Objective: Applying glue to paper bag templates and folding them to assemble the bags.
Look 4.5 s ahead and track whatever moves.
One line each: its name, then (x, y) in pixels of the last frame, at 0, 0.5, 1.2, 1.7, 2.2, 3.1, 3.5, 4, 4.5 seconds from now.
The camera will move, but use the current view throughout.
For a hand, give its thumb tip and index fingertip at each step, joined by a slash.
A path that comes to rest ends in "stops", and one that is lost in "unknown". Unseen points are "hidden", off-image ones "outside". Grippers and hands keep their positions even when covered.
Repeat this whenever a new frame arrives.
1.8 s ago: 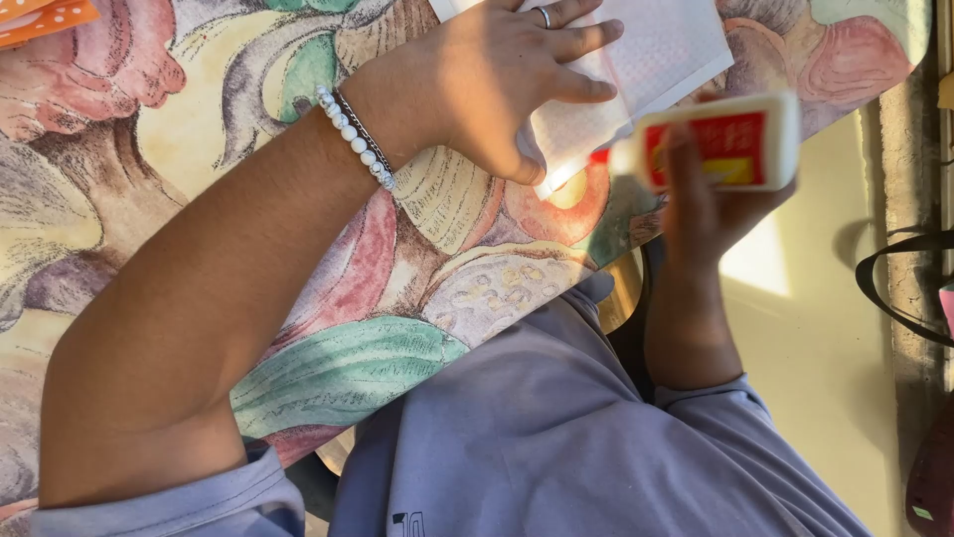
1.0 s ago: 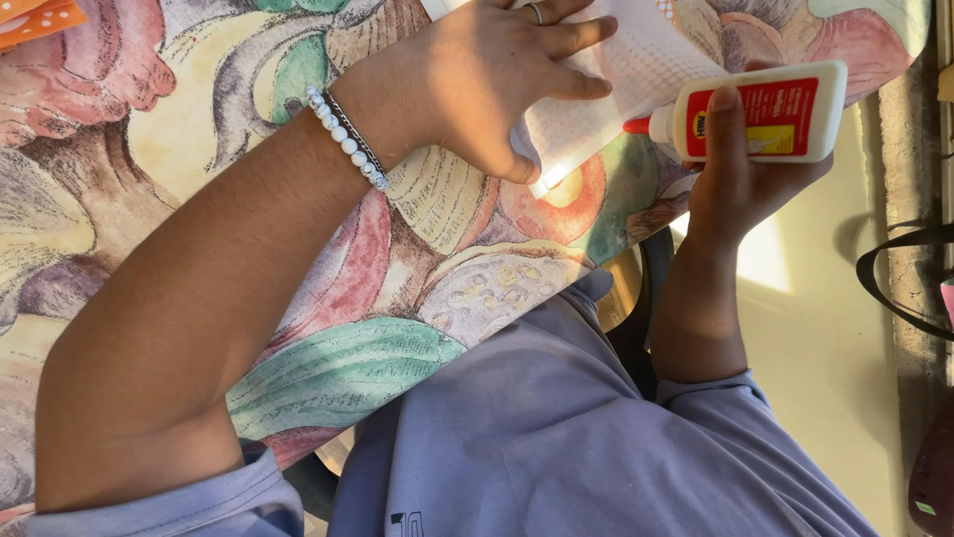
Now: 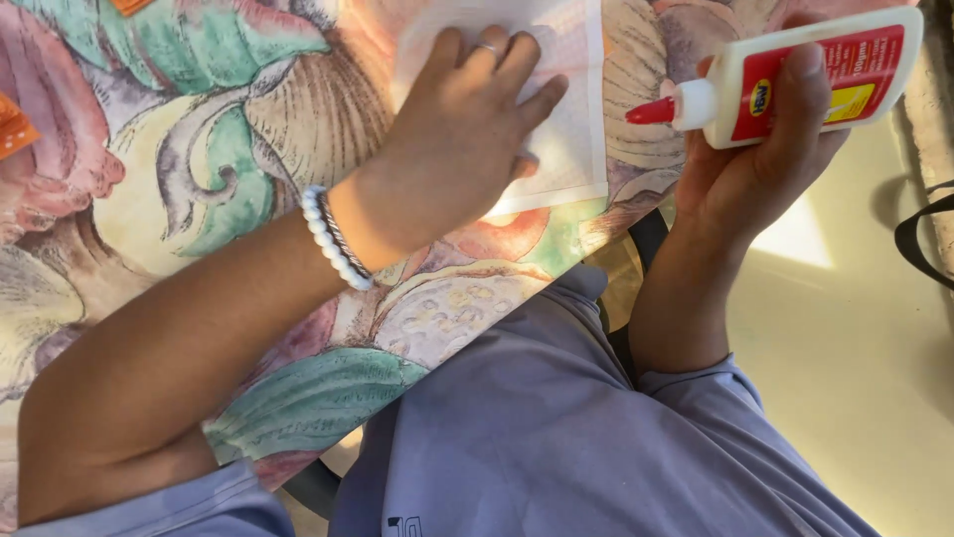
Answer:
white glue bottle with red label: (797, 82) (711, 53) (695, 55) (696, 54) (699, 61) (684, 45) (684, 49) stops
orange and white paper bag template: (537, 82) (531, 115) stops
left hand: (535, 167)/(550, 75) (569, 127)/(552, 64) (573, 89)/(561, 82) (550, 59)/(553, 65) (537, 62)/(536, 77) (536, 50)/(528, 66) (532, 52)/(523, 82) (547, 33)/(519, 82) (525, 47)/(506, 54)
right hand: (801, 59)/(801, 26) (725, 20)/(682, 41) (714, 40)/(669, 9) (704, 47)/(679, 10) (695, 53)/(681, 11) (723, 32)/(664, 4) (727, 33)/(657, 18) (702, 37)/(683, 13) (702, 41)/(681, 13)

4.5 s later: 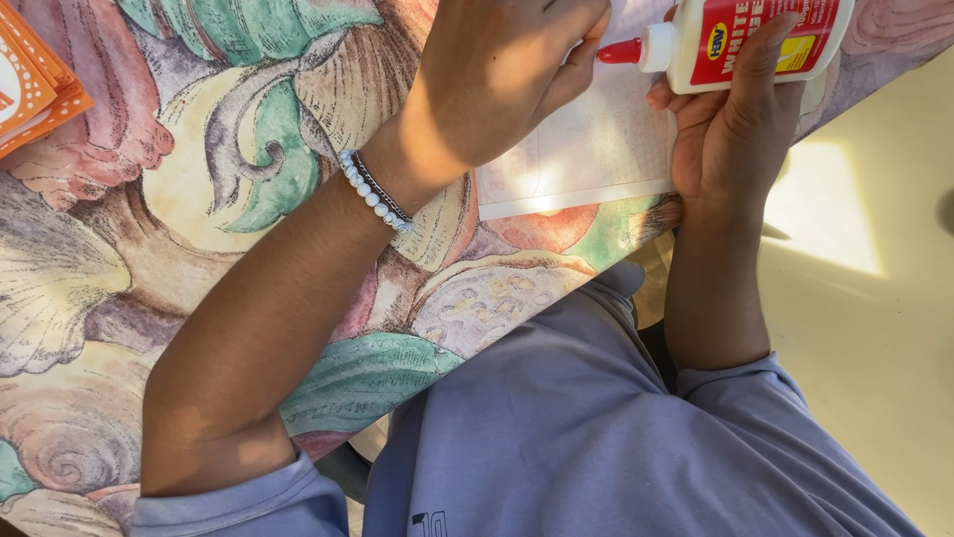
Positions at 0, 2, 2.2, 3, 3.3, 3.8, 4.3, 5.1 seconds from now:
white glue bottle with red label: (756, 37) (749, 43) (756, 44) (767, 64) (789, 45) (784, 29) stops
left hand: (590, 26)/(571, 33) (549, 62)/(538, 43) unknown
right hand: (785, 24)/outside (768, 44)/(759, 7) (783, 41)/outside (765, 66)/(769, 5) (801, 55)/outside (819, 35)/outside (819, 37)/outside (810, 26)/outside

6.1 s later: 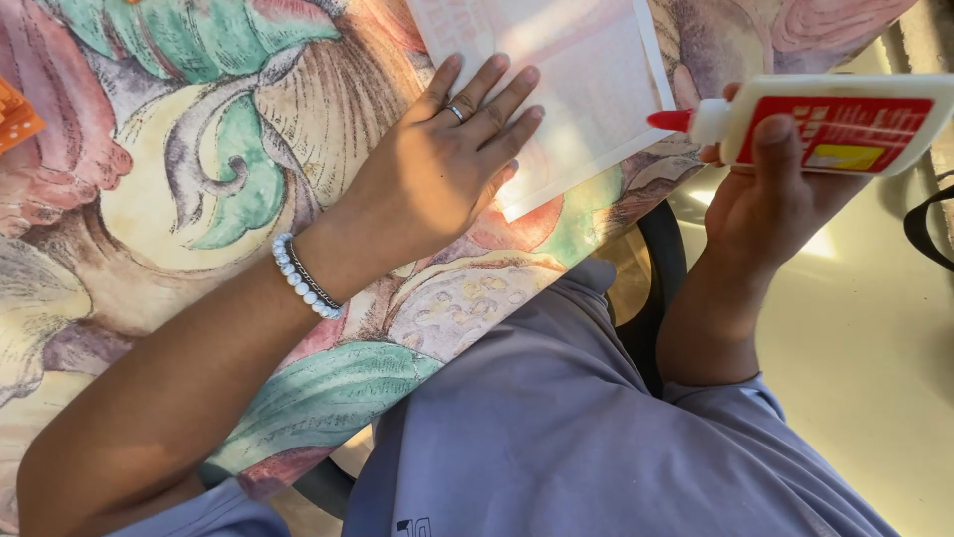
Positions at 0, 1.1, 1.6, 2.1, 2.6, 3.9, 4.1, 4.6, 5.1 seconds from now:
white glue bottle with red label: (827, 128) hidden (749, 80) (806, 49) (696, 184) (600, 210) (675, 179) (712, 170) (749, 165)
orange and white paper bag template: (544, 67) (593, 70) (585, 53) (578, 63) (566, 79) (542, 117) stops
left hand: (511, 162)/(540, 114) (532, 170)/(559, 87) (566, 158)/(591, 77) (576, 149)/(591, 67) (520, 182)/(559, 119) (501, 192)/(535, 126) stops

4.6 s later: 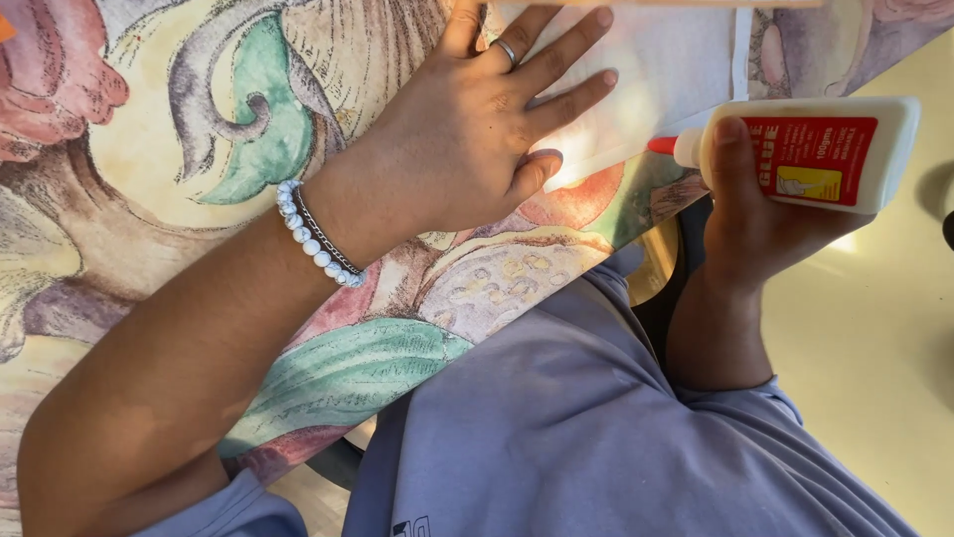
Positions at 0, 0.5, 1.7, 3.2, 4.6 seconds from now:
white glue bottle with red label: (805, 155) (838, 152) (843, 155) hidden outside
orange and white paper bag template: (641, 67) (644, 72) (650, 58) (635, 18) (643, 156)
left hand: (558, 153)/(614, 76) (560, 156)/(614, 78) (561, 158)/(615, 79) (538, 127)/(607, 118) (621, 95)/(643, 101)
right hand: (732, 115)/(799, 133) (769, 120)/(883, 146) (775, 113)/(837, 129) outside (800, 40)/outside

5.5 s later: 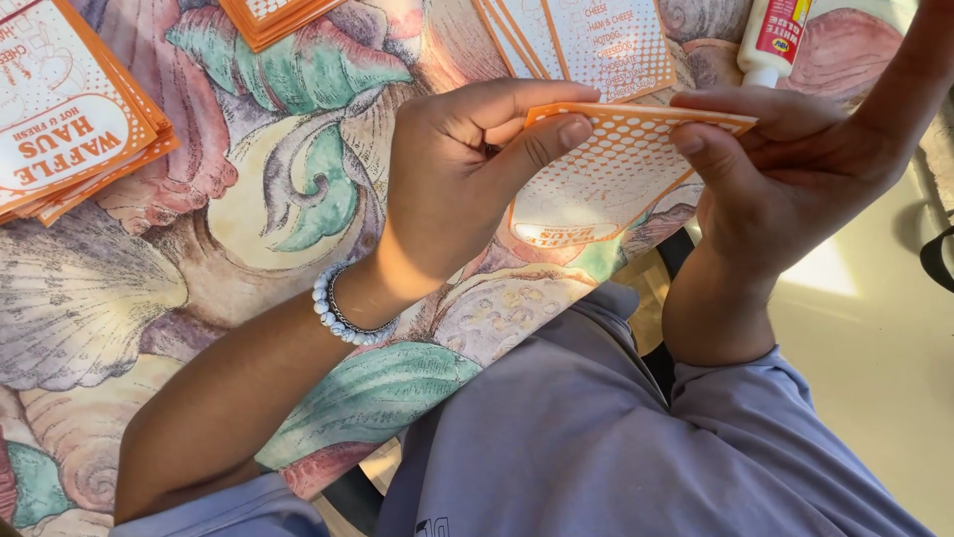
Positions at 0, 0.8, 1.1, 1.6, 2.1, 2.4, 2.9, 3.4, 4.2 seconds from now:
orange and white paper bag template: (611, 172) (611, 192) (593, 188) (582, 164) (604, 131) (602, 141) (605, 147) (606, 150) (608, 192)
left hand: (584, 123)/(594, 102) (578, 132)/(586, 122) (566, 117)/(573, 122) (558, 104)/(529, 14) (527, 92)/(505, 120) (517, 82)/(514, 79) (512, 85)/(507, 84) (514, 87)/(509, 89) (571, 251)/(578, 187)
right hand: (649, 125)/outside (639, 125)/outside (598, 109)/outside (586, 181)/(691, 15) (671, 120)/(799, 8) (693, 111)/(842, 7) (714, 97)/(880, 9) (720, 94)/(905, 5) (656, 123)/(659, 90)

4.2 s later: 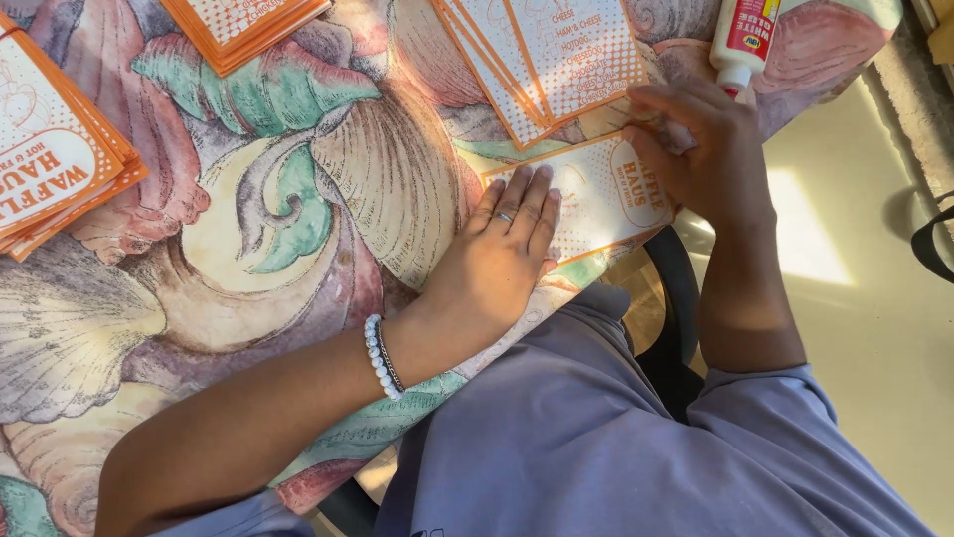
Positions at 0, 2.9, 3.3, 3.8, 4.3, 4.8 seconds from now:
orange and white paper bag template: (584, 197) outside outside stops
orange and white paper bag template: (574, 42) (574, 42) (574, 42) (583, 11) (591, 20) (529, 77)
left hand: (552, 257)/(555, 192) (538, 141)/(548, 42) (532, 138)/(537, 41) (535, 138)/(544, 66) (537, 142)/(556, 54) (513, 150)/(526, 145)
right hand: (630, 125)/(630, 92) outside (577, 79)/(639, 13) (625, 55)/(669, 16) (631, 54)/(656, 67) (580, 183)/(605, 87)

